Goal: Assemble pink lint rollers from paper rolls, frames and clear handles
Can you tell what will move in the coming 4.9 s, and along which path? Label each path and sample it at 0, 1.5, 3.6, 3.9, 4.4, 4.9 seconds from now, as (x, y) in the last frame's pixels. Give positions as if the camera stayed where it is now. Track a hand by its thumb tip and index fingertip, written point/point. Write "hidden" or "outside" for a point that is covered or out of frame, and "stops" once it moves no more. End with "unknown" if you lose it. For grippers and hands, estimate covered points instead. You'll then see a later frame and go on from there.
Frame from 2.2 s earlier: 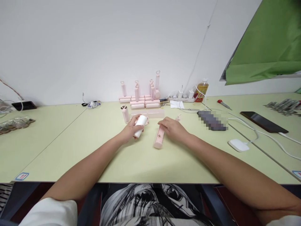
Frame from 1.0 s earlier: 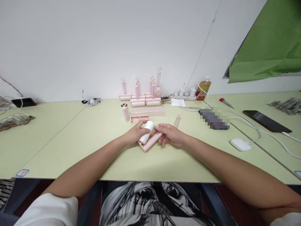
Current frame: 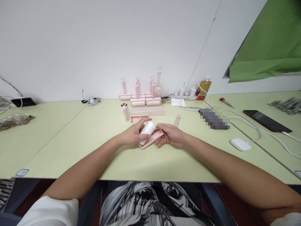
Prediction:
white paper roll: (148, 131) (150, 131) (153, 134) (152, 132) (147, 130) (142, 121)
pink roller frame: (152, 139) (154, 137) (155, 139) (155, 137) (150, 136) (145, 126)
clear handle: (177, 121) (177, 121) (177, 121) (177, 121) (176, 125) (159, 128)
left hand: (150, 137)/(151, 120) (154, 136)/(157, 128) (158, 140)/(157, 128) (157, 137)/(155, 127) (152, 134)/(147, 123) (145, 118)/(144, 119)
right hand: (156, 124)/(153, 131) (154, 130)/(155, 138) unknown

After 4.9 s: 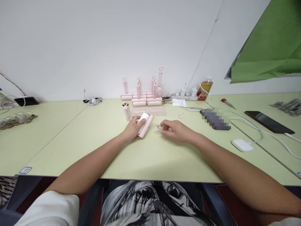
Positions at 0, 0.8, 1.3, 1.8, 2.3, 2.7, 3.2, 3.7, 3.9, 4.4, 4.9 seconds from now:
white paper roll: (143, 121) (145, 121) (148, 128) stops
pink roller frame: (146, 126) (149, 126) (151, 134) (151, 135) (148, 135) stops
clear handle: (160, 128) (157, 130) (156, 128) (155, 128) (154, 128) (149, 124) (142, 124) (141, 121) (142, 120) (148, 119) (149, 120)
pink heart-loop cap: (181, 115) (181, 115) (181, 115) (181, 115) (181, 115) (181, 115) (181, 115) (175, 119) (168, 122) (163, 122) (164, 122)
left hand: (146, 118)/(145, 119) (147, 119)/(147, 120) (151, 130)/(147, 128) (153, 132)/(153, 124) (150, 128)/(151, 128) (143, 117)/(142, 121) (135, 109)/(136, 116) (133, 109)/(136, 113) (132, 109)/(135, 113) (136, 110)/(137, 114) (142, 113)/(141, 117)
right hand: (163, 132)/(161, 129) (157, 134)/(154, 131) (159, 132)/(157, 128) (158, 133)/(155, 128) (158, 131)/(155, 129) (160, 126)/(158, 124) (183, 111)/(179, 107) (174, 121)/(174, 121) (165, 121)/(169, 122) (161, 125)/(168, 126) (162, 122)/(167, 123)

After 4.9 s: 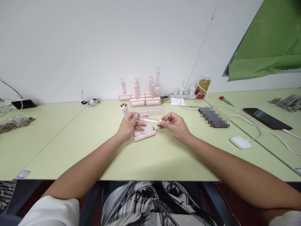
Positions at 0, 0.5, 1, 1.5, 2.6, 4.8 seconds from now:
clear handle: (148, 121) (152, 129) (151, 130) (153, 132) stops
pink heart-loop cap: (161, 122) (162, 124) (163, 127) (163, 129) (163, 128) (162, 132)
left hand: (141, 113)/(140, 117) (152, 134)/(152, 130) (152, 132)/(151, 131) (152, 135)/(152, 132) (153, 135)/(152, 131) (156, 138)/(154, 130)
right hand: (160, 122)/(166, 122) (160, 123)/(162, 122) (159, 124)/(163, 129) (159, 125)/(164, 136) (159, 124)/(164, 136) unknown

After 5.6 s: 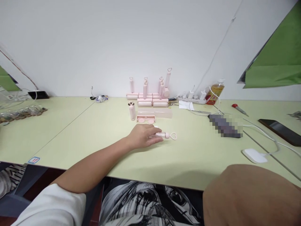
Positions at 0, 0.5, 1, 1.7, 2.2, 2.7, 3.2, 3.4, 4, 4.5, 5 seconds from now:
white paper roll: hidden (151, 129) (153, 131) (145, 125) (147, 127) (150, 129) (150, 128) (150, 131) (158, 122) (159, 118) (156, 122)
pink roller frame: hidden hidden (155, 135) (150, 128) (151, 132) (154, 135) (154, 133) (156, 135) (162, 126) (163, 123) (160, 126)
clear handle: (160, 134) (159, 145) (166, 133) (160, 135) (160, 137) (160, 139) (159, 137) (161, 138) (166, 131) (167, 127) (164, 131)
pink heart-loop cap: (171, 136) (174, 139) (178, 142) hidden hidden hidden hidden hidden hidden hidden hidden
translucent pink roller cover: (163, 113) (163, 113) (163, 113) (163, 113) (163, 113) (163, 113) (163, 113) (163, 113) (165, 111) (168, 99) (152, 114)
left hand: (162, 140)/(161, 133) (162, 151)/(161, 143) (157, 137)/(156, 127) (152, 123)/(151, 122) (154, 128)/(155, 120) (157, 131)/(154, 126) (157, 128)/(154, 123) (153, 123)/(151, 125) (160, 111)/(161, 108) (167, 102)/(166, 95) (152, 117)/(152, 110)

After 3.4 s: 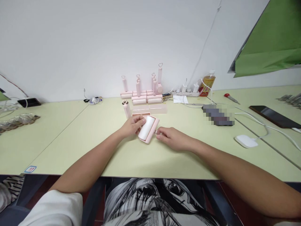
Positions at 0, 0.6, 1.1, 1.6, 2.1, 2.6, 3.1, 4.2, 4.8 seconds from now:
white paper roll: (146, 127) (153, 118) (154, 114) (151, 118) (151, 119) (150, 120) (153, 120) (157, 88) (121, 100)
pink roller frame: (152, 131) (158, 122) (158, 118) (155, 122) (155, 123) (154, 125) (156, 125) (157, 85) (121, 97)
clear handle: (158, 133) (163, 125) (165, 121) (161, 126) (160, 127) (161, 127) (161, 129) (148, 77) (118, 90)
pink heart-loop cap: hidden hidden hidden hidden hidden hidden hidden (145, 68) (116, 83)
translucent pink roller cover: (158, 109) (160, 107) (162, 94) (146, 111) (146, 113) (147, 112) (152, 119) (158, 91) (121, 102)
left hand: (148, 120)/(146, 122) (155, 107)/(156, 104) (161, 98)/(159, 91) (146, 113)/(146, 107) (145, 115)/(146, 108) (142, 118)/(142, 109) (151, 121)/(151, 114) (147, 98)/(149, 87) (122, 103)/(120, 98)
right hand: (156, 136)/(160, 139) (160, 128)/(163, 130) (161, 125)/(163, 127) (157, 129)/(160, 131) (157, 130)/(159, 131) (158, 131)/(160, 133) (156, 131)/(159, 134) (162, 123)/(160, 124) (157, 129)/(157, 128)

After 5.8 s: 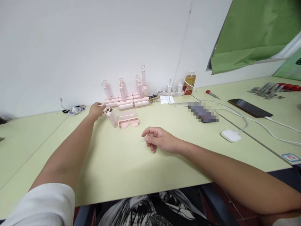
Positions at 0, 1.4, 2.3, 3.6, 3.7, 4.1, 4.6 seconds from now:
white paper roll: (111, 116) (111, 116) (108, 117) (149, 128) (149, 128) (148, 131) (144, 138)
pink heart-loop cap: (108, 110) (98, 116) (108, 128) stops
round pink end cap: (135, 123) (135, 123) (135, 123) (131, 128) (130, 130) (131, 130) (130, 132)
right hand: (143, 139)/(143, 138) (142, 145)/(143, 144) (142, 146)/(143, 144) (145, 137)/(149, 133) (145, 138)/(150, 134) (144, 141)/(149, 135) (143, 149)/(144, 141)

